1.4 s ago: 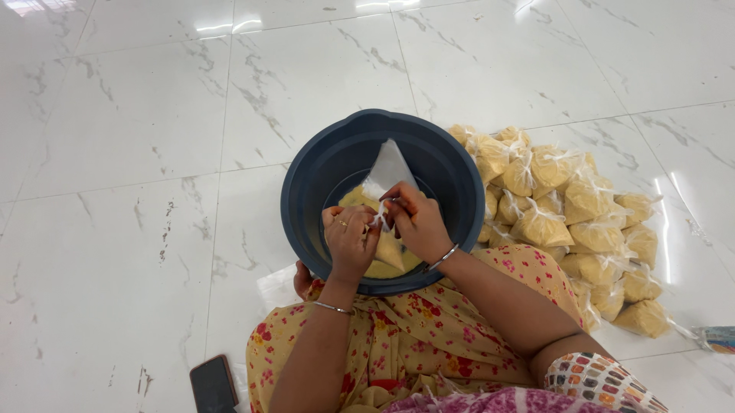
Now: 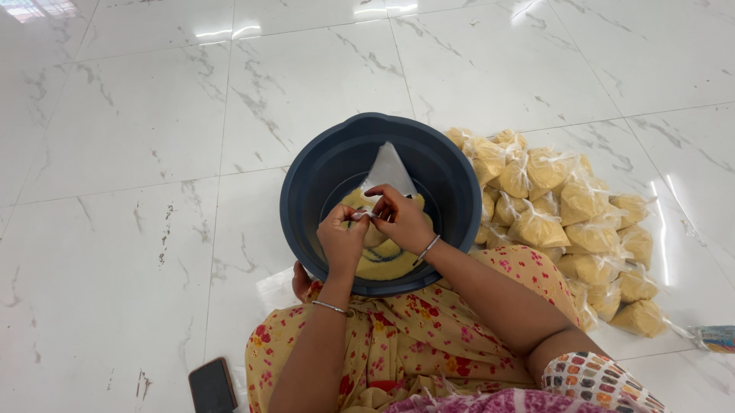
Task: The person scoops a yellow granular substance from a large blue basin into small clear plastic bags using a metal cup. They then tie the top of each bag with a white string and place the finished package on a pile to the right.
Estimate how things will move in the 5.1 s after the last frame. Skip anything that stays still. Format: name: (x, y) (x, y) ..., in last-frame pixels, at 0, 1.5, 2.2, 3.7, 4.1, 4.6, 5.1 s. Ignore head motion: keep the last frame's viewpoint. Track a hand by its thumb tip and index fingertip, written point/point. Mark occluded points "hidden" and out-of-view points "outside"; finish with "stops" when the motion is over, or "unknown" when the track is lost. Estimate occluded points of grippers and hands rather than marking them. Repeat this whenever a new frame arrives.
left hand: (364, 215)/(358, 218) (370, 214)/(365, 215) (374, 215)/(365, 216) (371, 218)/(370, 219) (372, 224)/(372, 223) (374, 225)/(371, 226) (367, 220)/(362, 223)
right hand: (370, 219)/(366, 194) (380, 213)/(377, 211) (383, 215)/(381, 214) (377, 222)/(383, 216) (377, 228)/(384, 221) (385, 214)/(381, 216) (375, 226)/(371, 218)

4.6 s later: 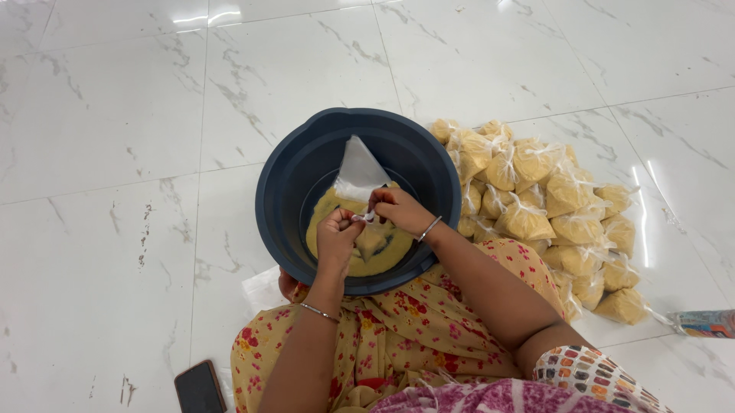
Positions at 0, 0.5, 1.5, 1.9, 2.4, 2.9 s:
small clear bag of yellow grains: (369, 236) (367, 236) (376, 220) (377, 237) (365, 214) (391, 183)
left hand: (362, 221)/(359, 223) (356, 216)/(350, 220) (368, 217)/(367, 220) (365, 217)/(363, 216) (377, 218)/(366, 199) (357, 217)/(361, 207)
right hand: (374, 210)/(369, 212) (363, 223)/(359, 214) (389, 199)/(392, 198) (372, 223)/(369, 222) (373, 194)/(371, 192) (413, 170)/(413, 169)

